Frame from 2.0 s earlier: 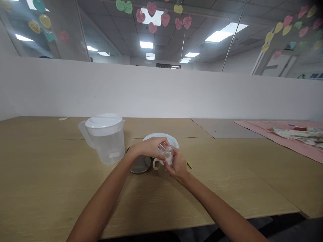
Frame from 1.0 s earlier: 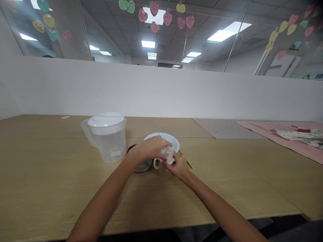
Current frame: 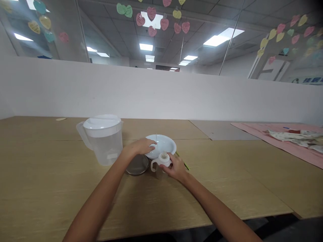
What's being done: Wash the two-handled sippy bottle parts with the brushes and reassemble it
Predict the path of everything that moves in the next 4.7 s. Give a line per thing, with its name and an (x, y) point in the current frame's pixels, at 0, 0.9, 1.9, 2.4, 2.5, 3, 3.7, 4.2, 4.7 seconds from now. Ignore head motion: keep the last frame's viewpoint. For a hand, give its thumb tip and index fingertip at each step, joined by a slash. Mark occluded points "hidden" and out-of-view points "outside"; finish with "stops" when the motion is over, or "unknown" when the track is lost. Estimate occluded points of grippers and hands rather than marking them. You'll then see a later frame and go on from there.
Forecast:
white screw collar ring: (164, 159) (166, 160) (165, 160) (164, 160) (163, 160) (164, 159) (161, 142) (165, 134) (149, 131)
clear silicone nipple: (164, 155) (164, 154) hidden hidden hidden hidden (161, 138) (163, 129) (148, 129)
left hand: (156, 147)/(157, 145) (164, 162)/(167, 158) (171, 153)/(162, 154) (170, 150)/(160, 153) (169, 150)/(159, 154) (171, 150)/(163, 149) (165, 135)/(161, 136) (162, 126)/(164, 125) (148, 126)/(148, 125)
right hand: (160, 166)/(163, 156) (161, 165)/(164, 154) (159, 164)/(163, 159) (158, 166)/(163, 152) (159, 166)/(163, 152) (159, 165)/(164, 155) (163, 162)/(163, 154) (173, 154)/(171, 153) (176, 146)/(176, 148)

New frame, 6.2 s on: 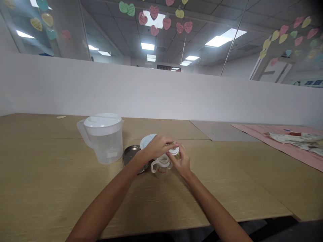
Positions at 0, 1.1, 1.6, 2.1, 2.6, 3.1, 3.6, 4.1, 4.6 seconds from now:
translucent lidded pitcher: (106, 138) (106, 138) (106, 138) (121, 130) (129, 126) (128, 123) (128, 122) (126, 125) (131, 128)
white screw collar ring: (174, 151) (169, 150) (159, 151) stops
left hand: (178, 145)/(177, 150) (143, 122)/(142, 120) unknown
right hand: (168, 153)/(171, 144) (165, 152)/(170, 153) (169, 148)/(170, 149) (170, 148)/(170, 149) (171, 148)/(171, 146) (178, 154)/(178, 153) (177, 154)/(178, 155) stops

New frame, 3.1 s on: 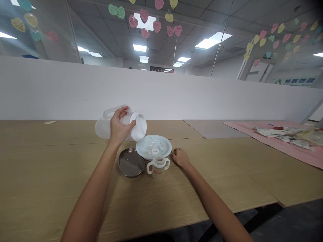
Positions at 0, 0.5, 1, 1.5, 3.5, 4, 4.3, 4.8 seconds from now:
translucent lidded pitcher: (123, 126) (122, 125) (121, 128) (125, 131) hidden (103, 138) stops
left hand: (135, 121)/(128, 109) (135, 121)/(129, 108) (124, 116)/(112, 105) (132, 116)/(120, 101) unknown
right hand: (175, 154)/(174, 153) (174, 154)/(174, 155) (173, 154)/(174, 155) (173, 154)/(174, 155) (173, 154)/(174, 155) (176, 153)/(175, 154) (179, 149)/(176, 146) (176, 148)/(173, 145)

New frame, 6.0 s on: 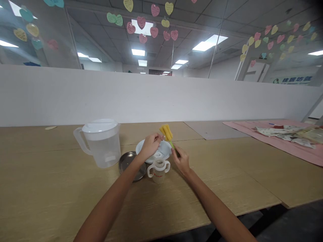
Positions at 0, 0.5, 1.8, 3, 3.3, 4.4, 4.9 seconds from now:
clear dome bottle cap: hidden hidden hidden (158, 142) (159, 141) (130, 151) (130, 152)
straw with white weighted ball: (159, 143) (157, 142) (131, 167) stops
yellow sponge brush with green handle: (170, 141) (165, 141) (164, 142) (168, 145) (167, 146) (164, 148) (164, 148)
left hand: (162, 136)/(162, 141) (151, 129)/(156, 128) (140, 149)/(140, 150) (159, 145)/(163, 137) (158, 144)/(161, 133) (134, 152)/(135, 143) (134, 152)/(135, 142)
right hand: (173, 151)/(170, 145) (172, 151)/(168, 145) (175, 151)/(170, 145) (172, 151)/(171, 150) (172, 153)/(171, 153) stops

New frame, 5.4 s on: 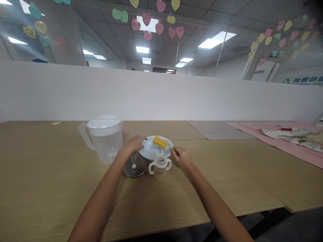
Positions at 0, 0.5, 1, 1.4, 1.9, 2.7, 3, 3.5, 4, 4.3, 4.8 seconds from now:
white screw collar ring: (159, 154) (159, 154) (159, 154) (159, 154) (159, 154) (159, 154) (159, 154) (159, 154) (159, 153) (154, 153) (161, 138)
clear silicone nipple: hidden (149, 141) (152, 137) (154, 135) (153, 132) (136, 155) (139, 161) stops
yellow sponge brush with green handle: (165, 146) (166, 146) (168, 143) (170, 142) (168, 143) (167, 143) (166, 145) (165, 146) (167, 144) (167, 144) (170, 141)

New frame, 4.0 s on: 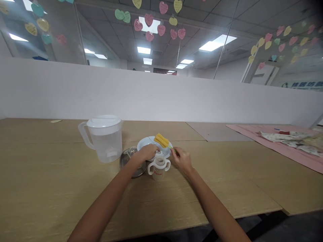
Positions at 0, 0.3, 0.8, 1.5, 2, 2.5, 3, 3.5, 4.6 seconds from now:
two-handled sippy bottle body: (158, 169) (158, 169) (158, 169) (158, 169) (158, 169) (158, 169) (158, 169) (159, 168) (152, 135)
white screw collar ring: (158, 154) (153, 154) (160, 139) (159, 138) (143, 132) (137, 160) (138, 163) stops
yellow sponge brush with green handle: (167, 145) (166, 145) (170, 142) (169, 145) (172, 143) (169, 144) (168, 144) (175, 138) (171, 140)
left hand: (155, 152)/(160, 152) (157, 156)/(155, 156) (158, 143)/(158, 133) (157, 144)/(160, 134) (143, 137)/(144, 127) (142, 158)/(137, 157) (144, 156)/(139, 158) (162, 174)/(169, 160) (157, 141)/(159, 129)
right hand: (172, 151)/(172, 151) (172, 151)/(172, 152) (174, 149)/(173, 150) (173, 151)/(172, 151) (176, 149)/(175, 149) (174, 151)/(174, 151) (174, 151)/(174, 151) (182, 149)/(178, 142) (180, 150)/(177, 144)

